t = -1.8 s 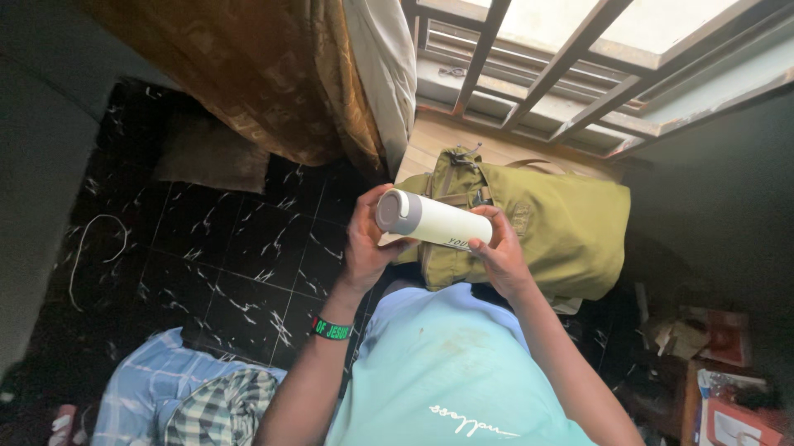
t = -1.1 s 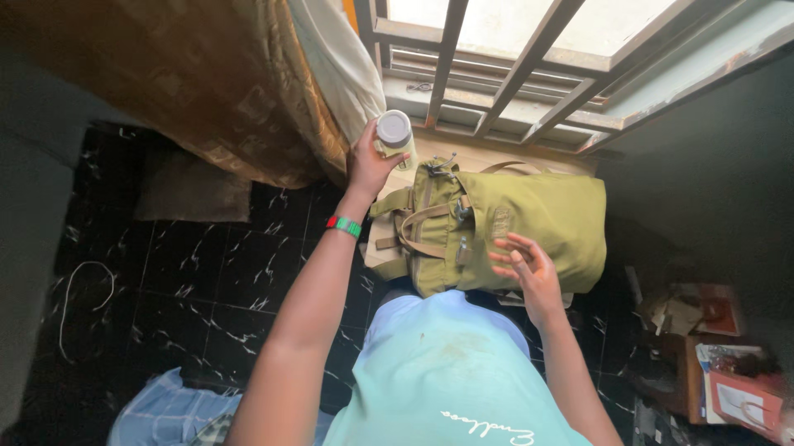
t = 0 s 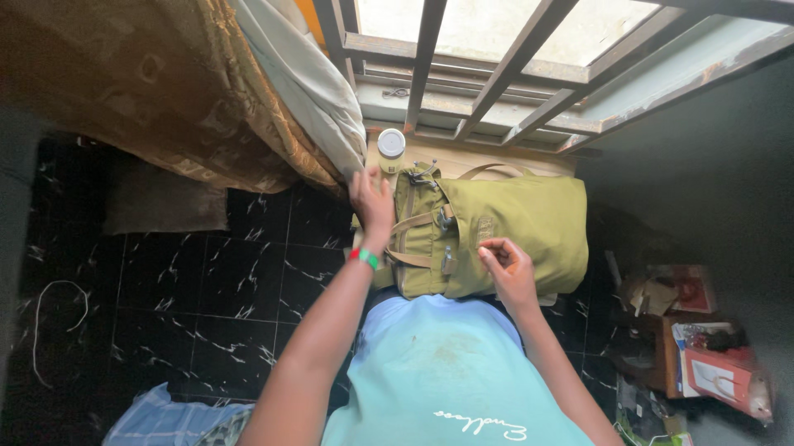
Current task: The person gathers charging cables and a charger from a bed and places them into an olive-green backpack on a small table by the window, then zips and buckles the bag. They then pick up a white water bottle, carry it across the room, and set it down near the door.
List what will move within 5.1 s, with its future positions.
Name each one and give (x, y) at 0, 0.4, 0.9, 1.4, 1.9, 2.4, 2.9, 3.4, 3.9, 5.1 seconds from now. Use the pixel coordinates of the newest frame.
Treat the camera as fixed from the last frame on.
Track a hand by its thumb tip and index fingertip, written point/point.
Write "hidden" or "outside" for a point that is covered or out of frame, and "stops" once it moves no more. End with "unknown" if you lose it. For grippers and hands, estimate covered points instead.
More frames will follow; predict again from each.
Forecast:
white water bottle with grey cap: (391, 152) (391, 152) (391, 152) (391, 152) (391, 152) (391, 152) (391, 152) (387, 147) (413, 198) (707, 439)
left hand: (386, 178)/(378, 164) (462, 237)/(467, 233) (490, 240)/(502, 241) (526, 239)/(535, 231) (513, 243)/(519, 232) (476, 258)/(484, 265) (417, 265)/(420, 261) (348, 294)/(354, 289) (349, 253)/(361, 236) outside/(736, 442)
right hand: (480, 250)/(482, 244) (461, 239)/(475, 244) (472, 254)/(483, 258) (537, 256)/(535, 257) (562, 277)/(574, 273) (567, 274)/(578, 268) (488, 218)/(491, 208) (392, 166)/(375, 121) (441, 189)/(453, 154) outside/(733, 443)

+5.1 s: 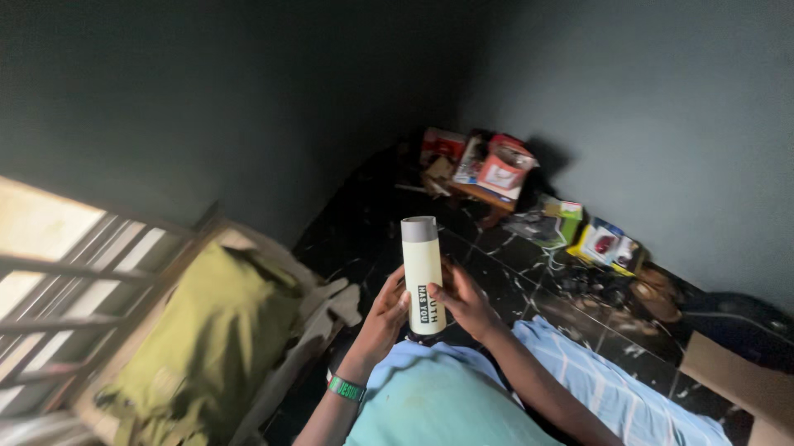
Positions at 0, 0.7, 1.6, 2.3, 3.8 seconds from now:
white water bottle with grey cap: (423, 275) (554, 244) (751, 319) outside outside
left hand: (410, 296)/(412, 266) (552, 252)/(557, 228) (783, 309)/(784, 315) outside outside
right hand: (432, 288)/(432, 257) (571, 244)/(572, 231) (792, 324)/(777, 327) outside outside

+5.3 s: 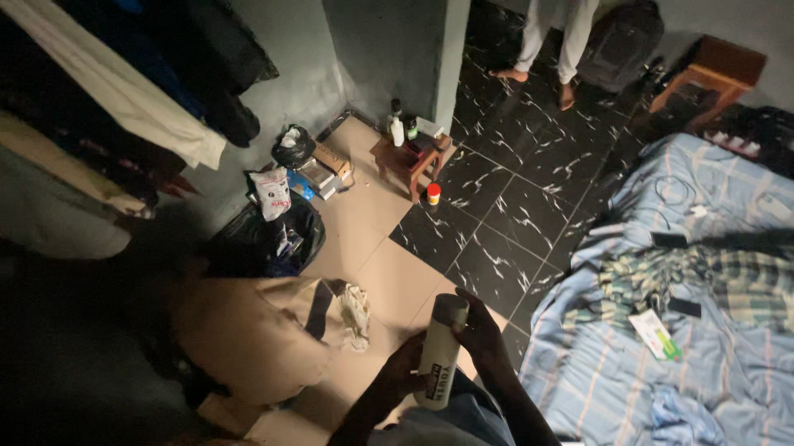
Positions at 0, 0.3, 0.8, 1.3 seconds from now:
white water bottle with grey cap: (440, 352) (441, 263) (404, 190) (381, 116)
left hand: (432, 380)/(434, 334) (445, 294)/(444, 263) (415, 215)/(389, 187) (371, 195)/(367, 172)
right hand: (450, 324)/(458, 291) (449, 251)/(457, 215) (406, 171)/(410, 146) (388, 116)/(392, 102)

